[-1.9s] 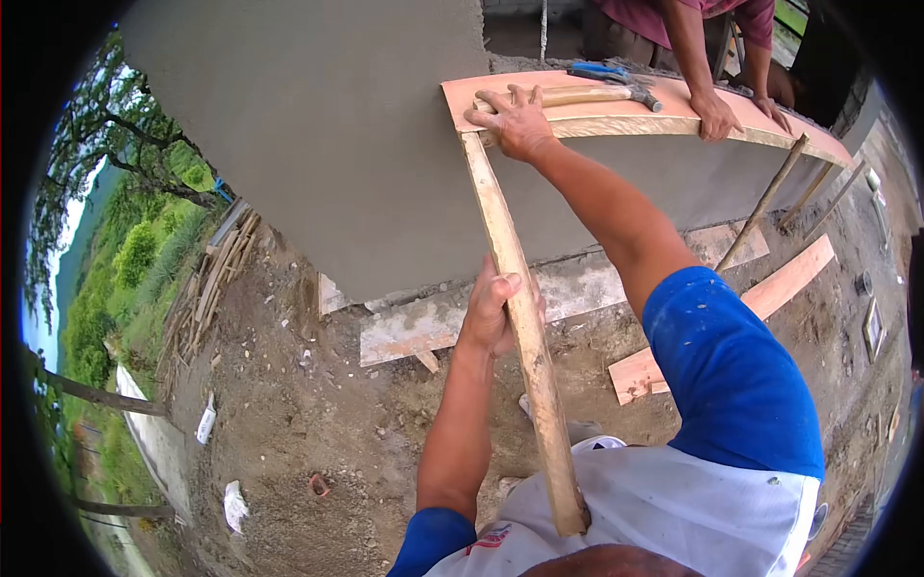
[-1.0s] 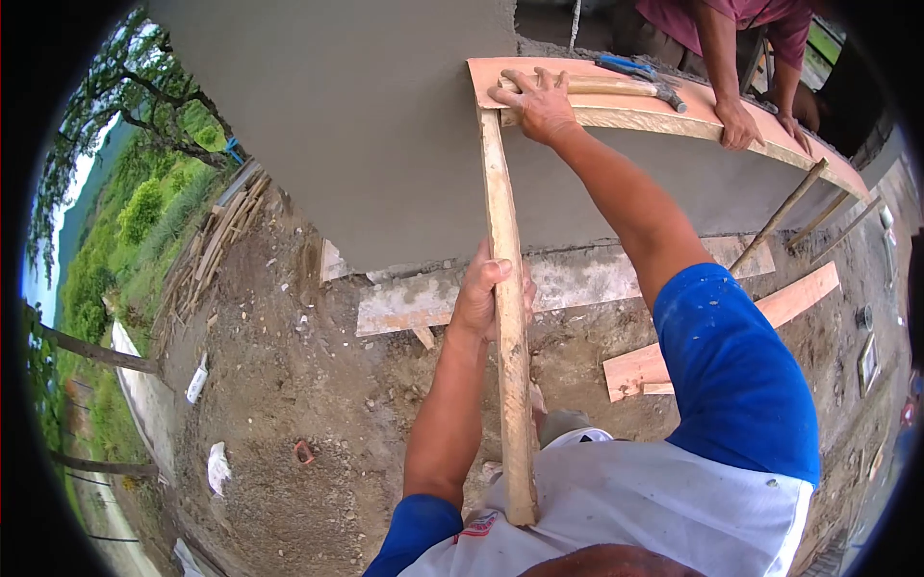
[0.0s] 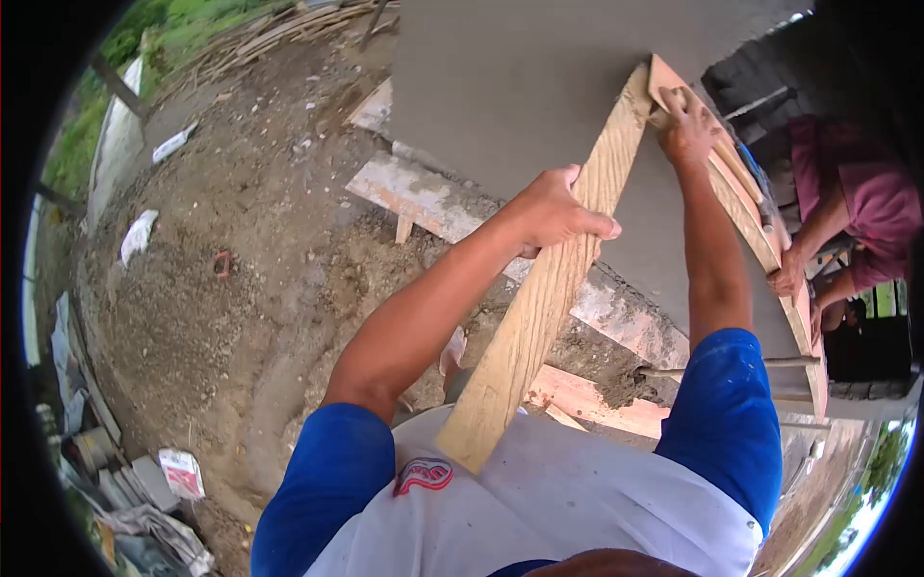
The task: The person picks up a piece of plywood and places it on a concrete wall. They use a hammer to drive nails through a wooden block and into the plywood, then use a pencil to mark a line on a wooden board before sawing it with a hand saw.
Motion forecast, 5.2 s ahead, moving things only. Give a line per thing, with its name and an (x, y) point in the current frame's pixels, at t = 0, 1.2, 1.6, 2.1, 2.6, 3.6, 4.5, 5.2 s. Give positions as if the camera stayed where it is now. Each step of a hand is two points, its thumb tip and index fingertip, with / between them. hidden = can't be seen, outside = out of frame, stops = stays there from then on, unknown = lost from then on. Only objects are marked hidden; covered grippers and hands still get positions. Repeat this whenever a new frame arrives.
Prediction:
long wooden board: (566, 260) (428, 542) (447, 515) (486, 489) stops
short wooden block with nails: hidden (367, 461) (367, 461) (340, 452) (319, 317) (632, 102) (637, 84) (640, 81)
left hand: (613, 230)/(592, 200) (438, 535)/(439, 540) (488, 518)/(482, 527) (345, 485)/(340, 484) (301, 361)/(312, 329) (625, 93)/(626, 99) (645, 72)/(640, 80) (645, 71)/(645, 83)
right hand: (674, 119)/(664, 92) (319, 356)/(303, 351) (370, 447)/(356, 451) (346, 488)/(344, 475) (303, 329)/(287, 304) (681, 161)/(704, 104) (680, 150)/(699, 101) (681, 151)/(698, 100)

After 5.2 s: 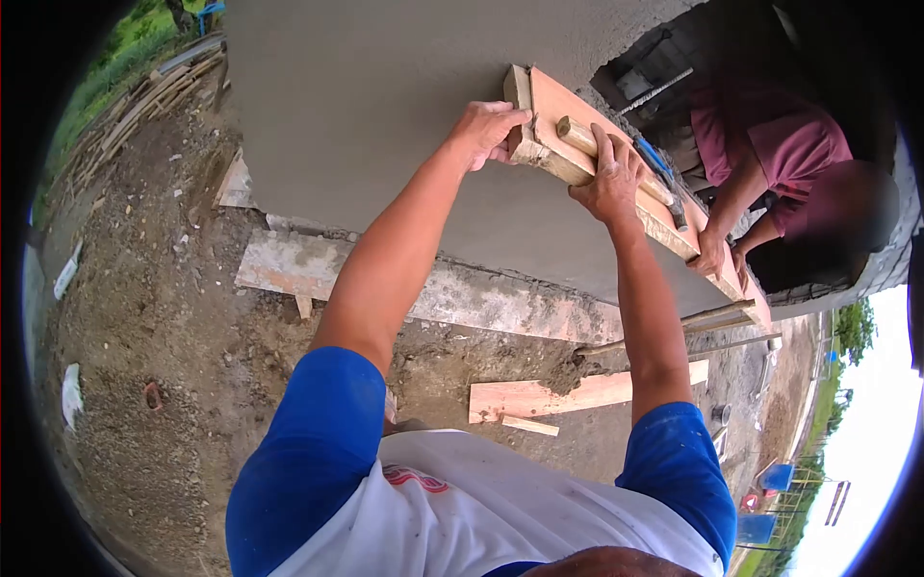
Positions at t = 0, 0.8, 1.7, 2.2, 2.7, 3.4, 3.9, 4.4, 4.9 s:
short wooden block with nails: (520, 115) (532, 126) (479, 131) (479, 130) (383, 184) (329, 438) outside (494, 483) (488, 524)
left hand: (528, 110)/(527, 121) (513, 114)/(527, 122) (526, 103)/(524, 111) (531, 104)/(523, 113) (434, 214)/(407, 163) (329, 484)/(318, 463) outside (497, 532)/(506, 527) (514, 565)/(518, 562)
right hand: (579, 190)/(595, 125) (577, 186)/(593, 125) (587, 177)/(595, 132) (591, 177)/(598, 131) (589, 179)/(600, 129) (464, 372)/(450, 330) (406, 396)/(398, 377) (263, 491)/(247, 481) outside

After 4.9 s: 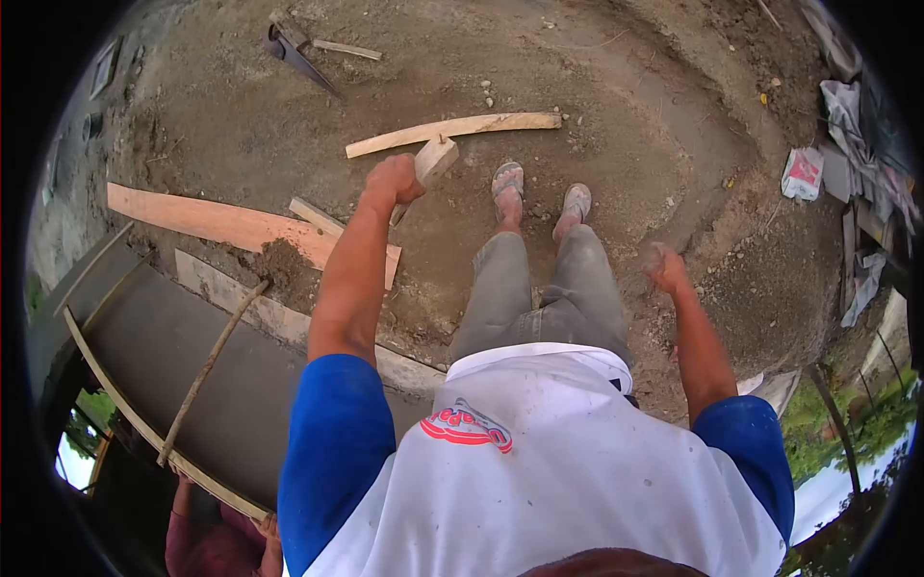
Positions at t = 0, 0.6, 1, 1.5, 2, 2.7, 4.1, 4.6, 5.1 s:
long wooden board: (453, 127) (471, 114) (478, 83) (405, 153) (541, 465) (498, 523) (453, 567) outside outside
short wooden block with nails: (424, 173) (409, 73) stops
left hand: (416, 188)/(406, 171) (464, 174)/(455, 152) (457, 141)/(426, 102) (441, 241)/(416, 223) (618, 468)/(600, 444) (519, 576)/(507, 563) outside outside outside
right hand: (645, 270)/(653, 246) (541, 109)/(544, 125) (507, 83)/(519, 70) (279, 148)/(304, 63) (389, 452)/(373, 428) (461, 567)/(475, 564) outside outside outside

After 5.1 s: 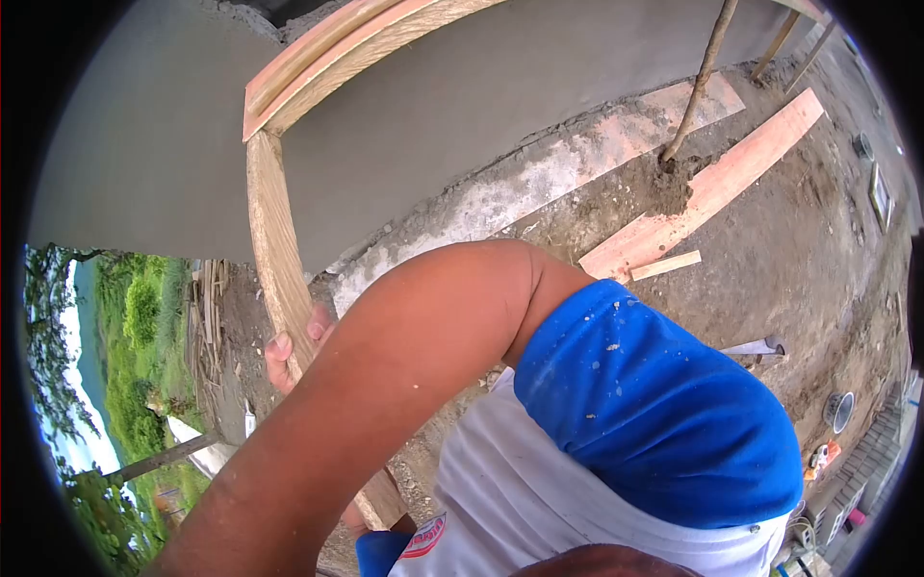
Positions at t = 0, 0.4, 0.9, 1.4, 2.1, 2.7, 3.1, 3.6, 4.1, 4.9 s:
long wooden board: (293, 317) (296, 337) (293, 338) (291, 336) (295, 338) (378, 410) (501, 468) (708, 482) (826, 474) (804, 432)
yellow pencil: hidden (310, 130) (276, 121) (278, 133) (285, 134) (716, 359) hidden hidden hidden hidden
left hand: (286, 323)/(309, 282) (278, 333)/(294, 285) (276, 336)/(290, 289) (276, 335)/(287, 282) (275, 337)/(298, 291) (378, 436)/(385, 421) (508, 466)/(513, 451) (703, 504)/(707, 461) (809, 450)/(827, 429) (822, 342)/(814, 342)

